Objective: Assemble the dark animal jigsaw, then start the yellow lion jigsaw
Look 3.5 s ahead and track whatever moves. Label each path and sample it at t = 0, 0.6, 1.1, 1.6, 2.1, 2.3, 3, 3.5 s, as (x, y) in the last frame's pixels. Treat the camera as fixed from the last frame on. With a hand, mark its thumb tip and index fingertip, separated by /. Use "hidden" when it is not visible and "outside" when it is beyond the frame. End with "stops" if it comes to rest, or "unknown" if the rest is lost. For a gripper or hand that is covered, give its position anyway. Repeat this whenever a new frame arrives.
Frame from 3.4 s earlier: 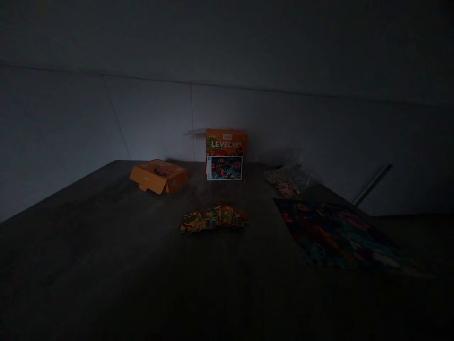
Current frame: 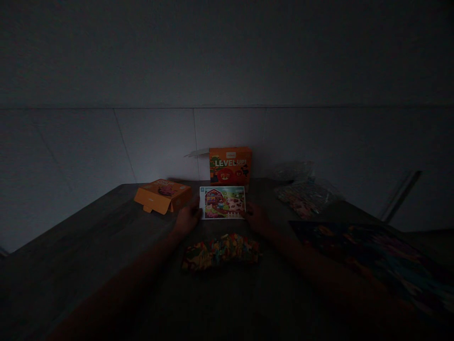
stack of puzzle picture cards: (223, 203) (224, 200) (215, 211) (213, 208) (217, 203) (221, 208) (214, 203) (217, 207)
left hand: (201, 211)/(203, 209) (207, 213)/(206, 199) unknown
right hand: (240, 211)/(239, 203) (243, 212)/(243, 192) (239, 214)/(235, 202) (236, 215)/(237, 198) (237, 214)/(242, 194) (237, 213)/(241, 193) (238, 214)/(240, 194) (242, 208)/(237, 205)

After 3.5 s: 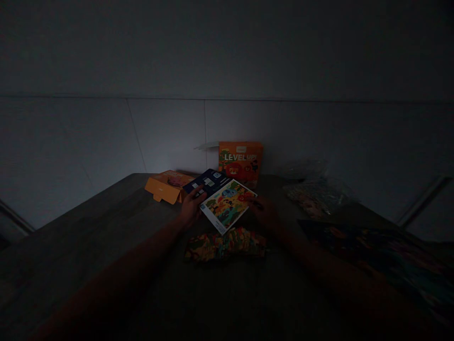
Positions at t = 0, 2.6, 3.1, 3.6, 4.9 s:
stack of puzzle picture cards: (224, 201) (239, 183) stops
left hand: (206, 194)/(202, 185) (210, 199)/(208, 199) (210, 199)/(209, 200) (213, 212)/(215, 211) (209, 234)/(211, 230)

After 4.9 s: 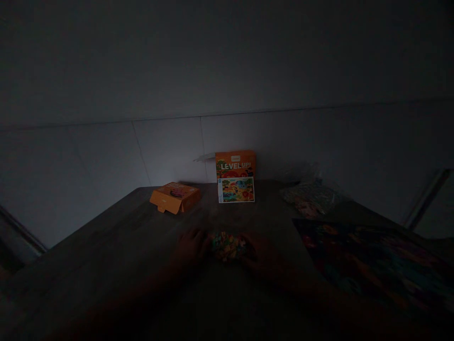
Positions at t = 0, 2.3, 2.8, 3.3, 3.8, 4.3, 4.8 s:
pile of yellow jigsaw pieces: (226, 246) (217, 250) (228, 262) (225, 257) stops
left hand: (209, 240)/(211, 236) (168, 259)/(171, 234) (215, 284)/(226, 264) (217, 273)/(224, 256) (216, 260)/(209, 235) (215, 255)/(210, 233) (218, 282)/(223, 251)
right hand: (242, 259)/(238, 237) (239, 267)/(235, 237) (249, 268)/(231, 260) (246, 252)/(237, 238) (244, 262)/(237, 241) (243, 260)/(240, 241) (244, 277)/(233, 271)

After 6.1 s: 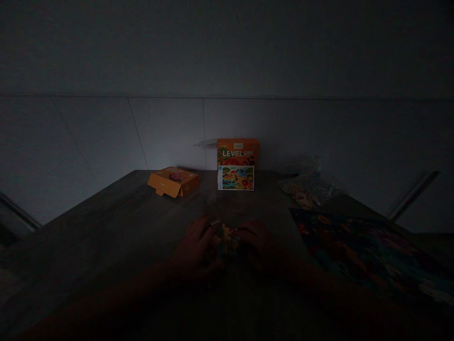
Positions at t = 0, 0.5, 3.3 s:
pile of yellow jigsaw pieces: (223, 242) (222, 260) (233, 242)
assembled dark animal jigsaw: (370, 250) (370, 250) (324, 221)
left hand: (222, 263)/(223, 224) (220, 276)/(228, 233) (223, 255)/(221, 231)
right hand: (247, 248)/(232, 235) (240, 254)/(228, 242) (313, 235)/(307, 224)

